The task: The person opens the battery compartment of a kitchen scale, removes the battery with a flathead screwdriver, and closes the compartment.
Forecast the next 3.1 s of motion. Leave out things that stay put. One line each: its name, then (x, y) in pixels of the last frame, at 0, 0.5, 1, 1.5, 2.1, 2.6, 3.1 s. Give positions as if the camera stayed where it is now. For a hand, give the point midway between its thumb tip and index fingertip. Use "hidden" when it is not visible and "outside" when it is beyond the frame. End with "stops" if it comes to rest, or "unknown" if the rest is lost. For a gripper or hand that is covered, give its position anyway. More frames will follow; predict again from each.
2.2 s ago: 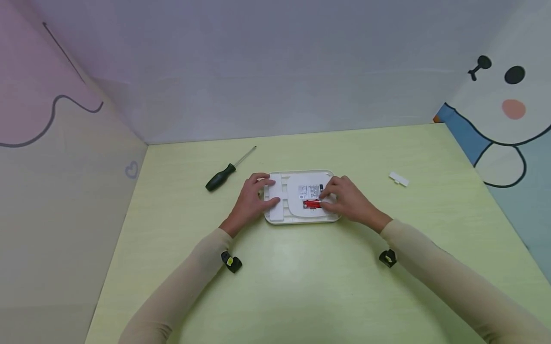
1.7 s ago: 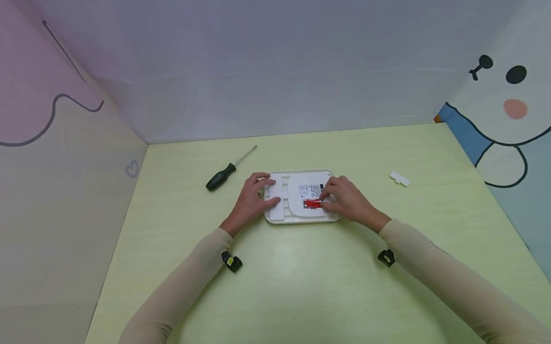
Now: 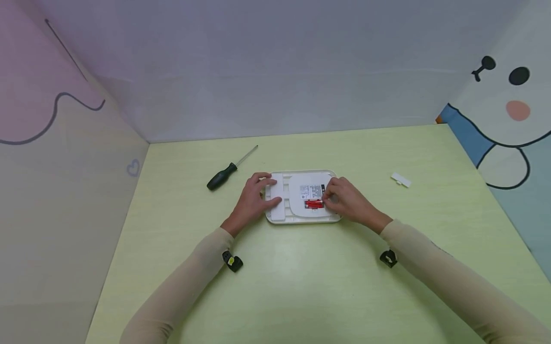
red battery: (314, 202) (316, 202) (316, 201) (316, 202) (317, 202) (324, 198) (343, 191)
right hand: (323, 202) (324, 202) (323, 204) (322, 204) (323, 203) (331, 200) (351, 194)

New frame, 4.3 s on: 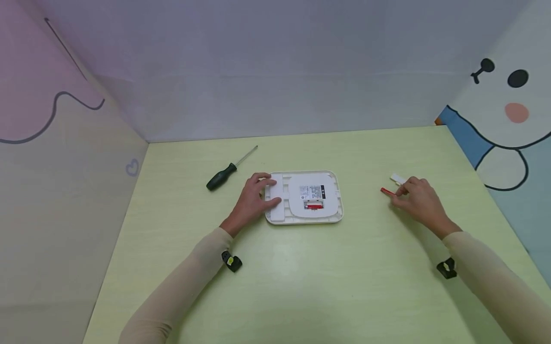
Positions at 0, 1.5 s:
right hand: (395, 198) (361, 190)

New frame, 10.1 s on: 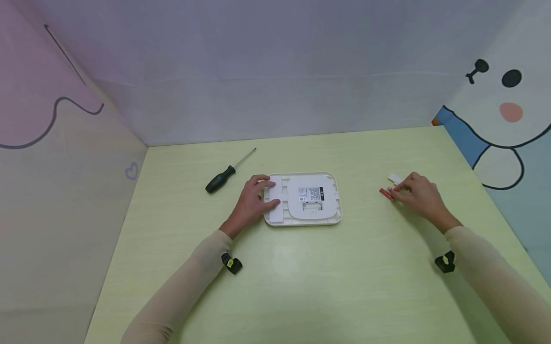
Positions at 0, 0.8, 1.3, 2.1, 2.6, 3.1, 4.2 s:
white battery cover: (396, 179) (396, 179) (398, 181) (398, 180) (394, 177) (379, 175) (335, 183)
right hand: (392, 193) (396, 190) (404, 184) (403, 187) (398, 183) (383, 179) (341, 187)

